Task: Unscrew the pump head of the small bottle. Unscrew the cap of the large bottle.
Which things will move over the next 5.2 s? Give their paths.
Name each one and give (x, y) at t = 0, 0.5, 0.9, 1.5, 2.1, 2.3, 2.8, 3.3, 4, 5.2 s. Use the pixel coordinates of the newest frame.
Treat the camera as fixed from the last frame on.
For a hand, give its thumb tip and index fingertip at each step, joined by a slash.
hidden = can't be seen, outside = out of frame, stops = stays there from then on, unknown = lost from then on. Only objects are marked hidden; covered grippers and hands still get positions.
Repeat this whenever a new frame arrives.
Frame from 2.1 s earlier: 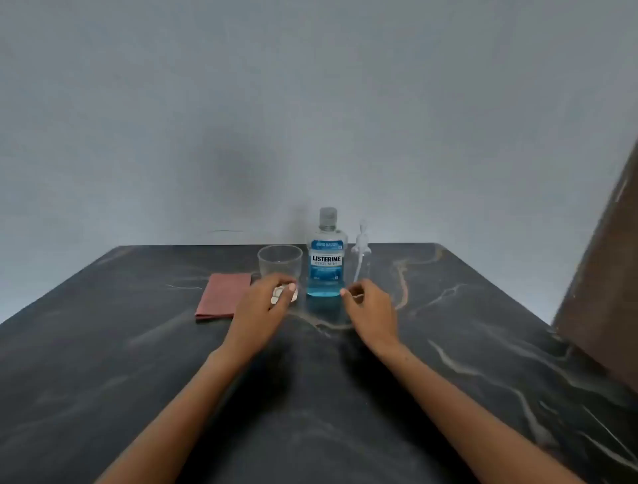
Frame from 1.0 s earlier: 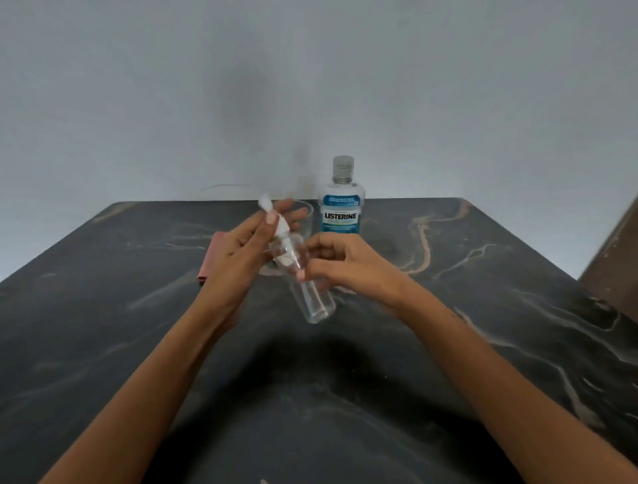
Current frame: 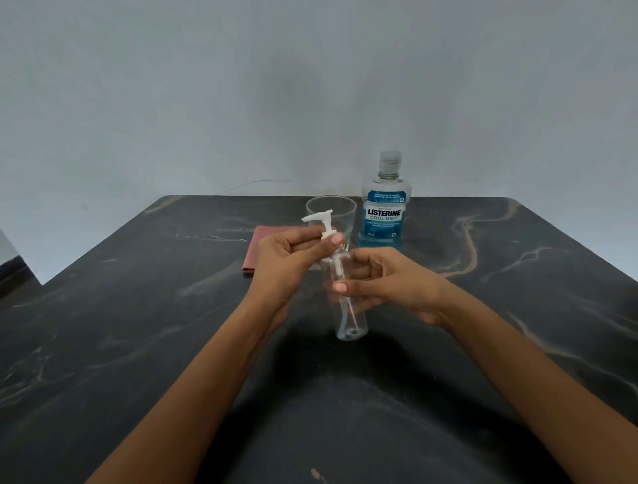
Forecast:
small clear plastic bottle: (345, 296) (346, 295) (347, 294) (345, 299) (347, 296) (351, 294) (361, 287) (355, 282) (328, 284) (330, 296)
white pump head with tube: (331, 239) (338, 238) (341, 235) (346, 235) (349, 211) (340, 167) (312, 141) (304, 277) (284, 294) (324, 298)
left hand: (341, 243)/(337, 232) (343, 236)/(336, 222) (341, 241)/(336, 222) (345, 242)/(342, 226) (356, 216)/(347, 204) (349, 171)/(336, 168) (320, 141)/(306, 145) (310, 267)/(301, 268) (303, 290)/(285, 285) (367, 166)/(366, 163)
right hand: (336, 293)/(326, 269) (338, 290)/(330, 268) (339, 290)/(332, 266) (337, 298)/(329, 262) (337, 299)/(334, 265) (341, 300)/(338, 263) (352, 296)/(349, 262) (344, 297)/(344, 258) (311, 303)/(320, 268) (376, 223)/(407, 209)

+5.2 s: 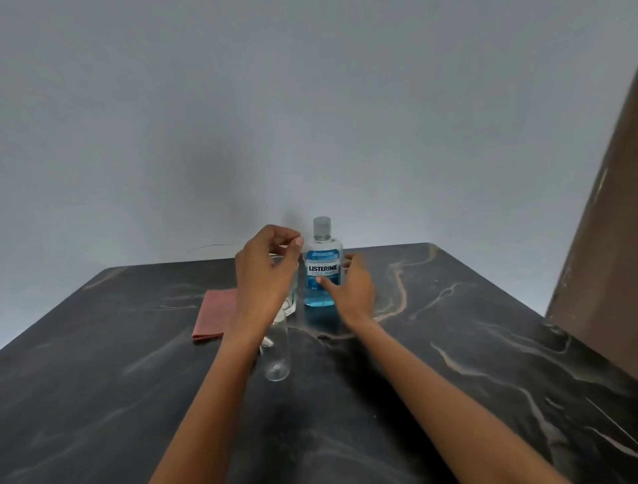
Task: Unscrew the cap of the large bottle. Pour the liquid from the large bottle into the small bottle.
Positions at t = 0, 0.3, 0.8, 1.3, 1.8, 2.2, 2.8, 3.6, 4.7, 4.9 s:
large Listerine mouthwash bottle: (323, 268) (323, 272) (343, 316) (343, 321) (346, 323) (346, 323) (347, 323) (356, 331) (337, 325) (329, 326)
translucent Listerine cap: (322, 227) (322, 229) (344, 258) (345, 261) (347, 264) (347, 263) (356, 242) (408, 348) (396, 384) (396, 384)
left hand: (298, 236)/(297, 233) (300, 245)/(300, 242) (345, 258)/(339, 228) (352, 259)/(347, 247) (362, 262)/(346, 254) (360, 263)/(343, 240) (374, 247)/(348, 221) (379, 311)/(362, 296) (287, 325)/(272, 296) (284, 324)/(271, 304)
right hand: (318, 278)/(342, 263) (319, 281)/(337, 270) (352, 328)/(357, 299) (350, 309)/(352, 269) (350, 314)/(357, 279) (350, 316)/(356, 283) (347, 312)/(360, 279) (402, 348)/(395, 324) (342, 320)/(352, 279) (336, 317)/(341, 277)

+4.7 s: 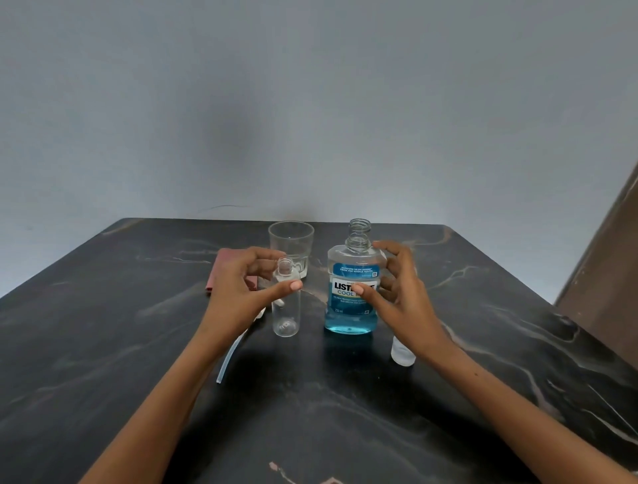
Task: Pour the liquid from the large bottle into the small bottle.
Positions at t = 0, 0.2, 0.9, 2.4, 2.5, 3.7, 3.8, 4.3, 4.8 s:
large Listerine mouthwash bottle: (354, 286) (346, 286) (358, 286) (357, 277) (358, 276) (363, 268) (363, 266) stops
left hand: (302, 283)/(289, 255) (300, 282)/(287, 263) (298, 280)/(292, 267) stops
right hand: (356, 285)/(370, 247) (351, 282)/(360, 243) (356, 278)/(333, 234) (358, 263)/(323, 236) (358, 262)/(322, 237) (357, 253)/(317, 234) (356, 251)/(317, 233) (355, 252)/(315, 236) (353, 253)/(313, 237)

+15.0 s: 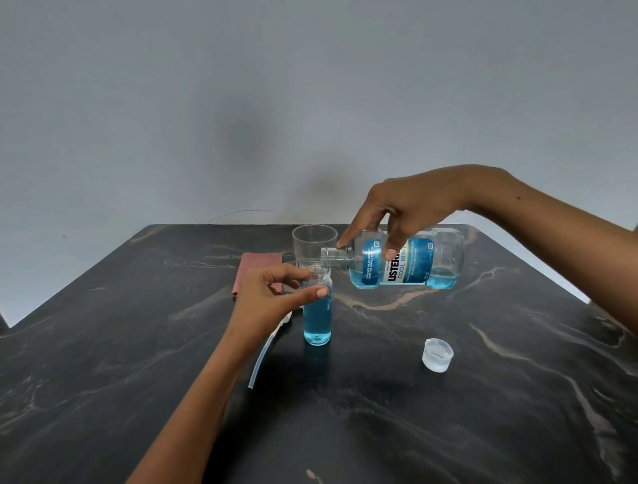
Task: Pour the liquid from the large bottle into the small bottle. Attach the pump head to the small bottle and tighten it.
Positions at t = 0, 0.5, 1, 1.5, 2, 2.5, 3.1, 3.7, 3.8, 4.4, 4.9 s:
white pump head with tube: (286, 318) (286, 318) (286, 318) (286, 318) (286, 318) (282, 317) (279, 211) (297, 180) (300, 180) (309, 210) (324, 258)
large Listerine mouthwash bottle: (398, 258) (390, 284) (395, 288) stops
left hand: (322, 287)/(316, 274) (323, 286)/(316, 273) (323, 286)/(317, 272) (324, 285)/(318, 271) (284, 250)/(294, 262) (298, 306)/(276, 313) (282, 205)/(279, 202) (297, 174)/(295, 168) (299, 174)/(296, 167) (311, 203)/(308, 198) (322, 254)/(321, 242)
right hand: (382, 255)/(340, 243) (391, 273)/(369, 238) (406, 284)/(410, 249) (424, 286)/(436, 251) (307, 328)/(334, 287) (305, 322)/(325, 292) (307, 323)/(319, 286) stops

